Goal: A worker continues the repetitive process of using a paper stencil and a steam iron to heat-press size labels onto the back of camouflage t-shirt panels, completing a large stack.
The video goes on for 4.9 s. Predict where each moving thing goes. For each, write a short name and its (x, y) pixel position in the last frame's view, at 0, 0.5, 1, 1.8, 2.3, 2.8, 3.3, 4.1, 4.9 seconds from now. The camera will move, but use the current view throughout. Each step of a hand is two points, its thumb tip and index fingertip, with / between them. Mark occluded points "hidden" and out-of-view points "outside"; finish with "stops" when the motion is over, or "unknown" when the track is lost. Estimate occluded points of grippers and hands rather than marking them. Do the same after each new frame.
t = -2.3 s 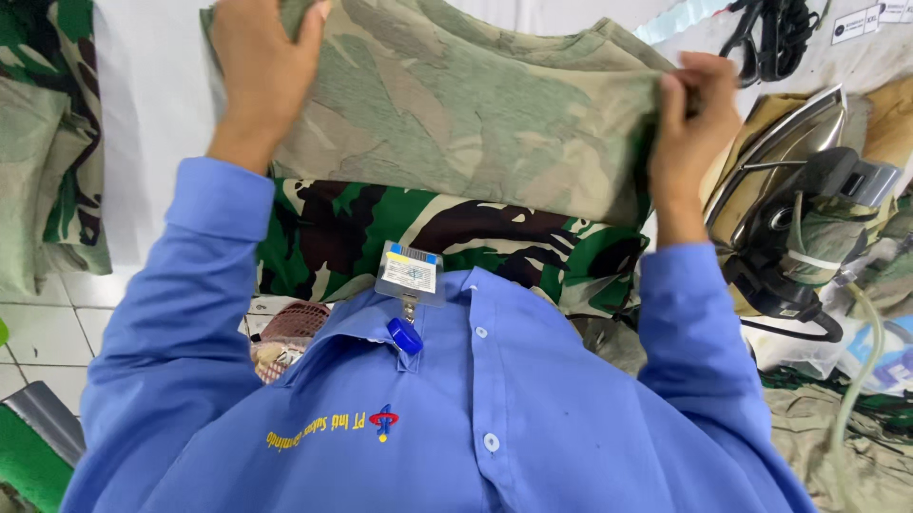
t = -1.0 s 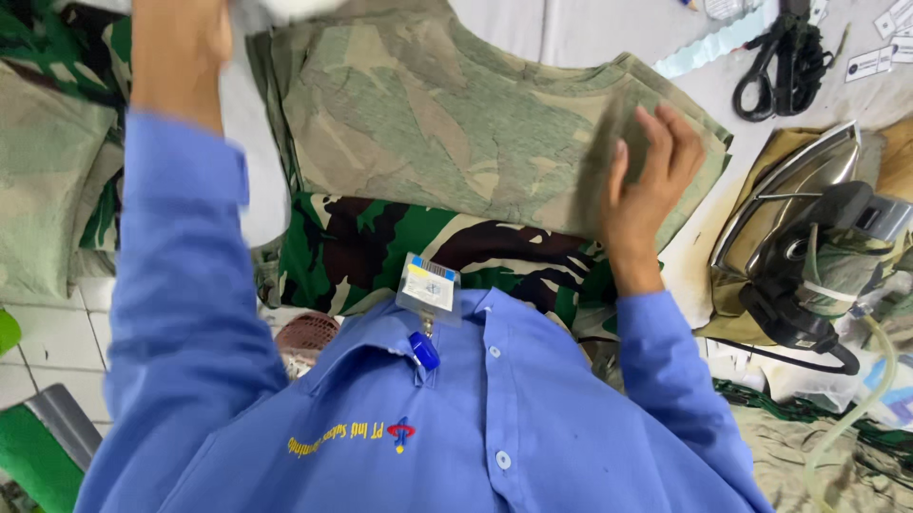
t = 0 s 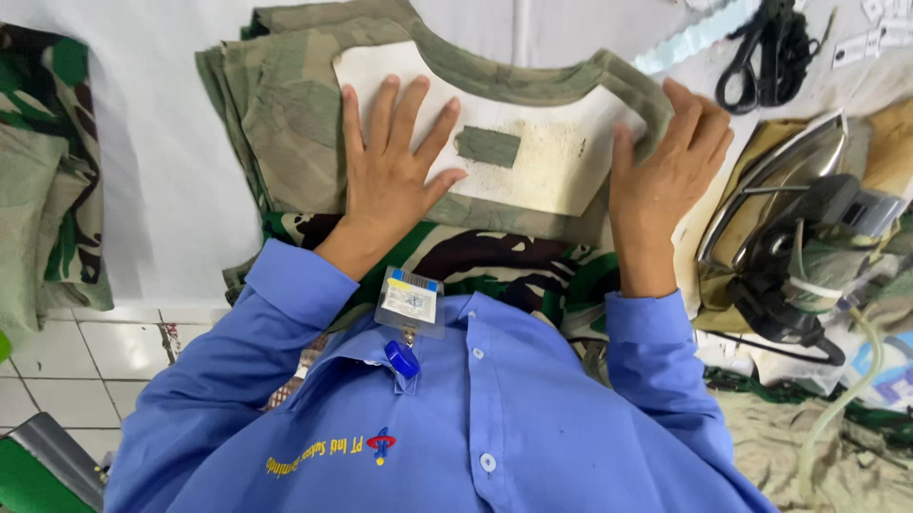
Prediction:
steam iron: (796, 228) (796, 228) (796, 228) (796, 228) (796, 221) (797, 223) (682, 224) (576, 190) (798, 231)
white XL size label: hidden hidden outside (504, 148) (495, 149) (495, 151) stops
left hand: (472, 173)/(461, 108) (472, 177)/(459, 106) (476, 177)/(461, 109) (461, 181)/(469, 126) (461, 183)/(477, 137) (457, 188)/(475, 139) (460, 183)/(475, 141) (436, 156)/(416, 107) unknown
right hand: (619, 127)/(660, 100) outside outside (513, 167)/(532, 142) (858, 225)/(853, 265) (854, 227)/(885, 214) (728, 225)/(738, 206) (539, 239)/(576, 201) (744, 249)/(790, 244)

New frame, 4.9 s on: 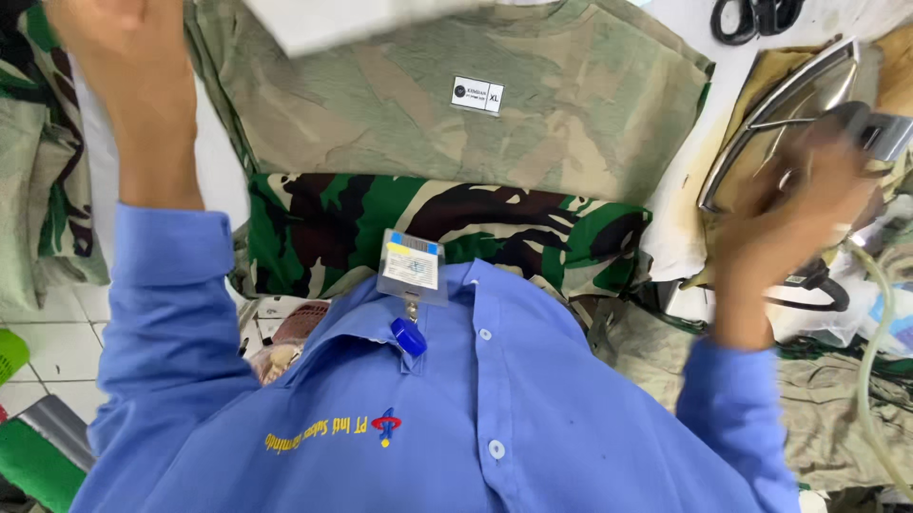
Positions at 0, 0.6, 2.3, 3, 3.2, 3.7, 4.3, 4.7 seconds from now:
white paper stencil: hidden hidden outside (476, 76) (475, 73) (475, 66) (474, 70) (479, 63)
camouflage t-shirt: (456, 217) (446, 163) (455, 94) stops
white XL size label: hidden hidden hidden hidden hidden hidden outside (595, 103)
right hand: (750, 180)/(797, 165) (623, 184)/(631, 187) (613, 99)/(623, 70) (599, 93)/(613, 117) (600, 94)/(612, 116) outside outside (606, 109)/(615, 104)

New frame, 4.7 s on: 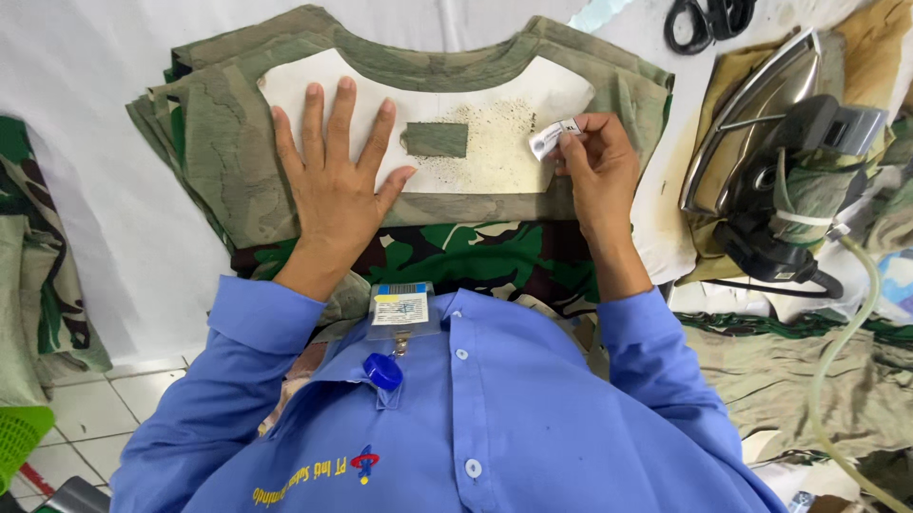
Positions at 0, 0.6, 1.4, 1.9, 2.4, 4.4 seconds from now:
white XL size label: (555, 138) (529, 143) (426, 144) (428, 144) (433, 142) (426, 163)
left hand: (420, 168)/(392, 108) (412, 168)/(384, 110) (408, 178)/(383, 126) (409, 183)/(411, 134) (408, 185)/(411, 135) unknown
right hand: (566, 142)/(574, 137) (551, 143)/(557, 146) (454, 172)/(440, 146) (445, 180)/(437, 144) (840, 149)/(839, 173) (577, 272)/(574, 275)

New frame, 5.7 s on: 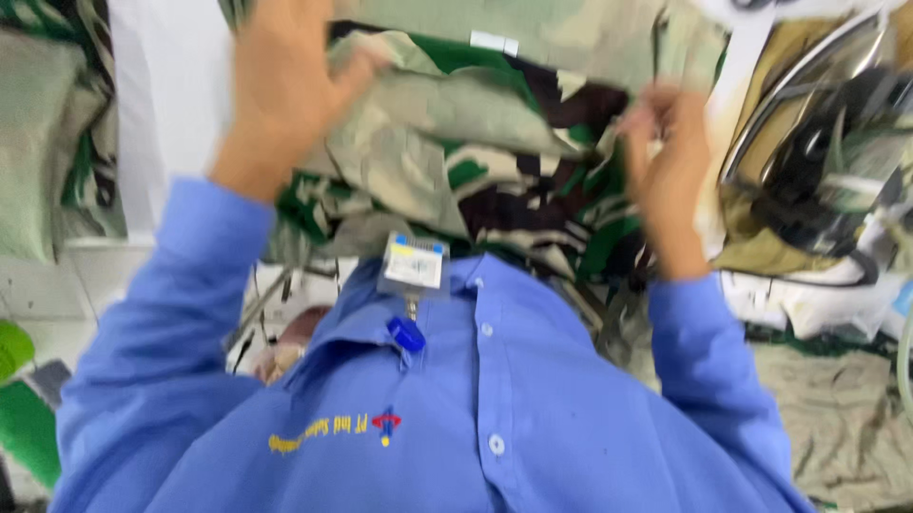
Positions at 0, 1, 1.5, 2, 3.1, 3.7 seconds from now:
white paper stencil: hidden outside outside outside (495, 22) outside
camouflage t-shirt: (478, 114) (476, 30) (474, 44) stops
left hand: (408, 89)/(364, 30) outside outside outside (472, 78)/outside (478, 69)/outside
right hand: (619, 136)/(636, 114) (655, 5)/outside (611, 31)/outside (633, 34)/(639, 5) (618, 50)/(666, 35) outside

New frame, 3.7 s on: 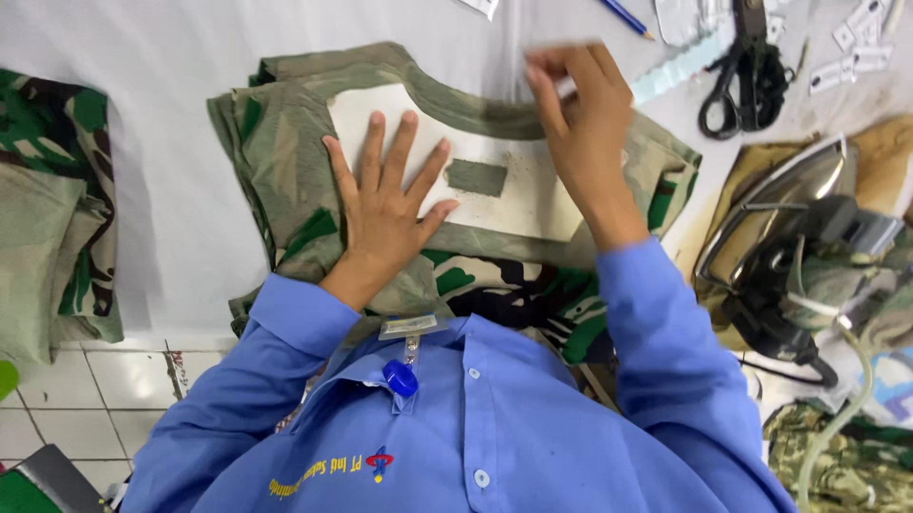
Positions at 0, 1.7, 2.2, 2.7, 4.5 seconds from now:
steam iron: (799, 245) (799, 245) (799, 245) (789, 238) (777, 240)
white XL size label: hidden (611, 110) (477, 169) (479, 170) (479, 160)
left hand: (463, 205)/(451, 148) (452, 207)/(441, 152) (444, 214)/(454, 177) (412, 211)/(457, 181) unknown
right hand: (534, 75)/(530, 74) (606, 131)/(617, 141) (487, 194)/(501, 172) (848, 246)/(844, 276) (784, 269)/(791, 293)

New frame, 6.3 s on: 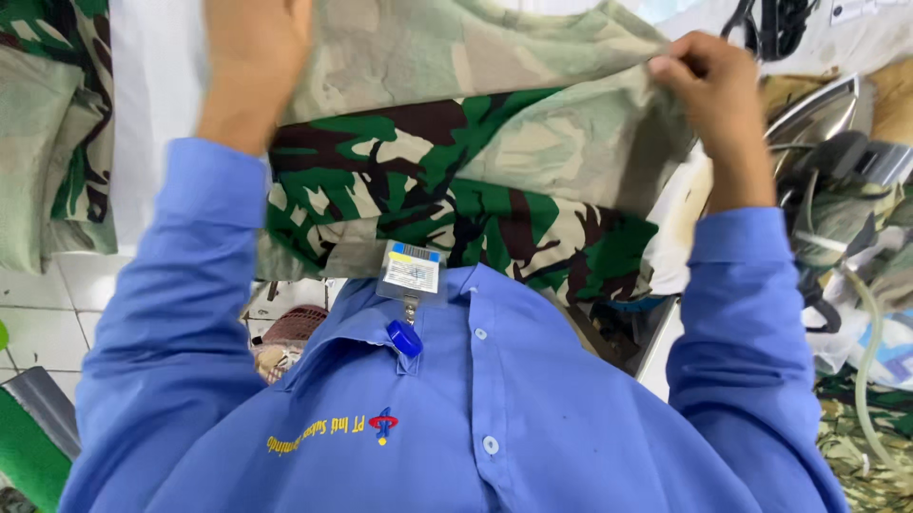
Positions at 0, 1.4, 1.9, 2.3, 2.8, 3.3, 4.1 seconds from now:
white paper stencil: hidden hidden (503, 116) (499, 75) (498, 69) (492, 67) (506, 60)
right hand: (657, 67)/(667, 79) (595, 93)/(610, 54) (627, 123)/(629, 120) (619, 81)/(638, 114) outside outside (597, 102)/(598, 99)

